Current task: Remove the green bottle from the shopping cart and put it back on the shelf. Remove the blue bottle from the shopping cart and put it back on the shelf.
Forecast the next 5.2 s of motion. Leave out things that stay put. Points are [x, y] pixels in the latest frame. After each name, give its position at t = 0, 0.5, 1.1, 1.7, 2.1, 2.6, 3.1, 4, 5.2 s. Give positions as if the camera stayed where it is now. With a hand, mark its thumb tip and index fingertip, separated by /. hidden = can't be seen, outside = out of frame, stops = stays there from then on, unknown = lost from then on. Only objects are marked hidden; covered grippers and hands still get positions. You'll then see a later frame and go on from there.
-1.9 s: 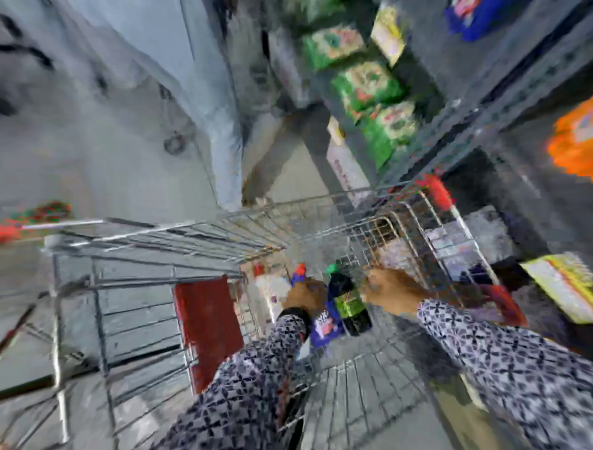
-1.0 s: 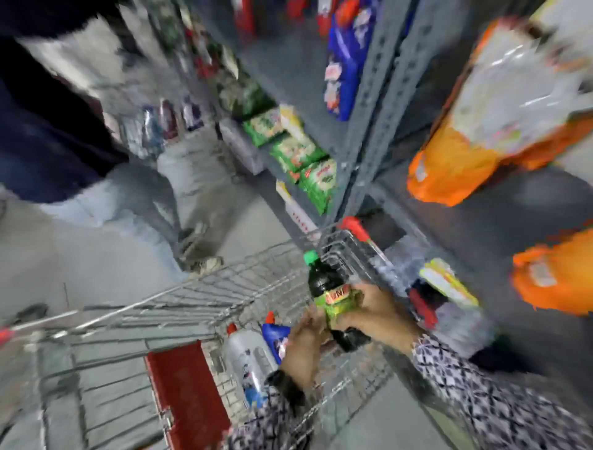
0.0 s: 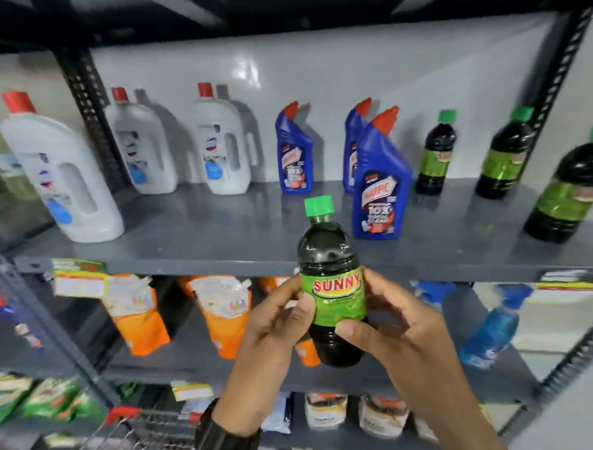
dark Sunny bottle with green cap and label: [332, 286] [488, 184] [474, 193] [474, 193] [474, 193] [474, 193] [474, 193] [474, 193] hidden
blue Harpic bottle with red cap: outside outside outside outside outside outside outside [263, 291] [270, 203]
left hand: [311, 299]/[321, 277] [494, 197]/[485, 176] [486, 218]/[468, 191] outside outside outside outside [246, 303]/[245, 272] [57, 418]/[53, 404]
right hand: [339, 333]/[348, 271] [505, 218]/[492, 184] [502, 234]/[515, 192] outside/[98, 443] outside outside outside [283, 306]/[273, 280] [114, 382]/[107, 353]

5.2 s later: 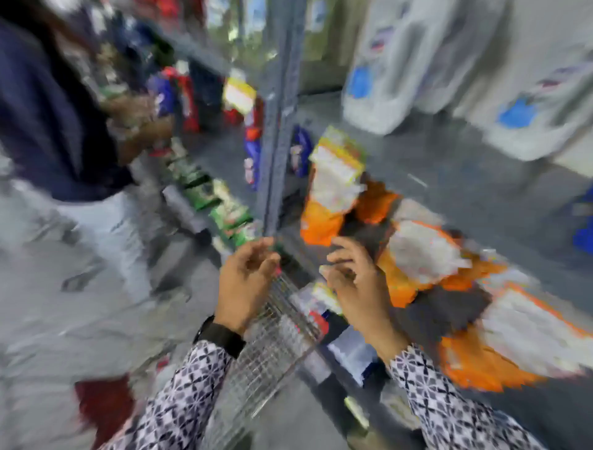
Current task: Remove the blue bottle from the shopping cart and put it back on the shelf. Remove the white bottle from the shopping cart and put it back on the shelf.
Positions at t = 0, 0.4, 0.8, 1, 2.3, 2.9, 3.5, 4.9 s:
white Domex bottle with red cap: [175, 416] [175, 416] [178, 414] [177, 416] [403, 355] [517, 91] [492, 94] [493, 100]
left hand: [274, 261]/[276, 249] [155, 393]/[152, 391] [166, 430]/[165, 430] [166, 430]/[167, 433] [369, 388]/[379, 326] [465, 102]/[496, 56] [444, 121]/[459, 95] outside
right hand: [324, 269]/[330, 241] [202, 373]/[209, 359] [185, 399]/[193, 401] [183, 411]/[192, 408] [470, 398]/[452, 344] [555, 123]/[565, 86] [475, 144]/[505, 111] outside

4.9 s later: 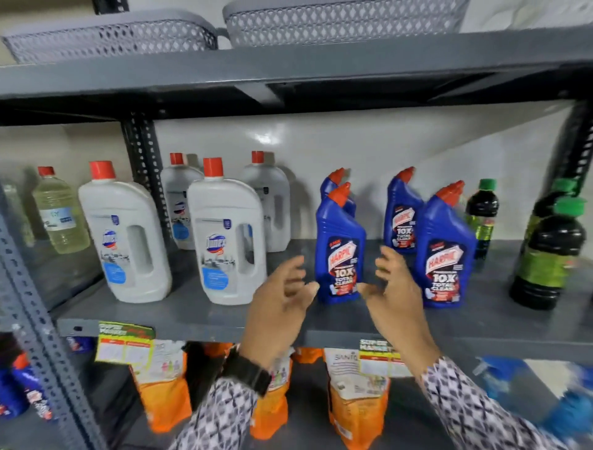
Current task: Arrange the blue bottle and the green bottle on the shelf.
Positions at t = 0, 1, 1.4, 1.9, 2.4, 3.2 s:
left hand: [314, 285]/[308, 259] [338, 292]/[332, 263] [374, 299]/[370, 287] [555, 275]/[529, 258] [550, 288]/[530, 255] [549, 293]/[524, 257]
right hand: [358, 287]/[379, 247] [357, 295]/[367, 269] [455, 317]/[458, 285] [552, 303]/[551, 260] [549, 304]/[552, 267] [561, 314]/[561, 270]

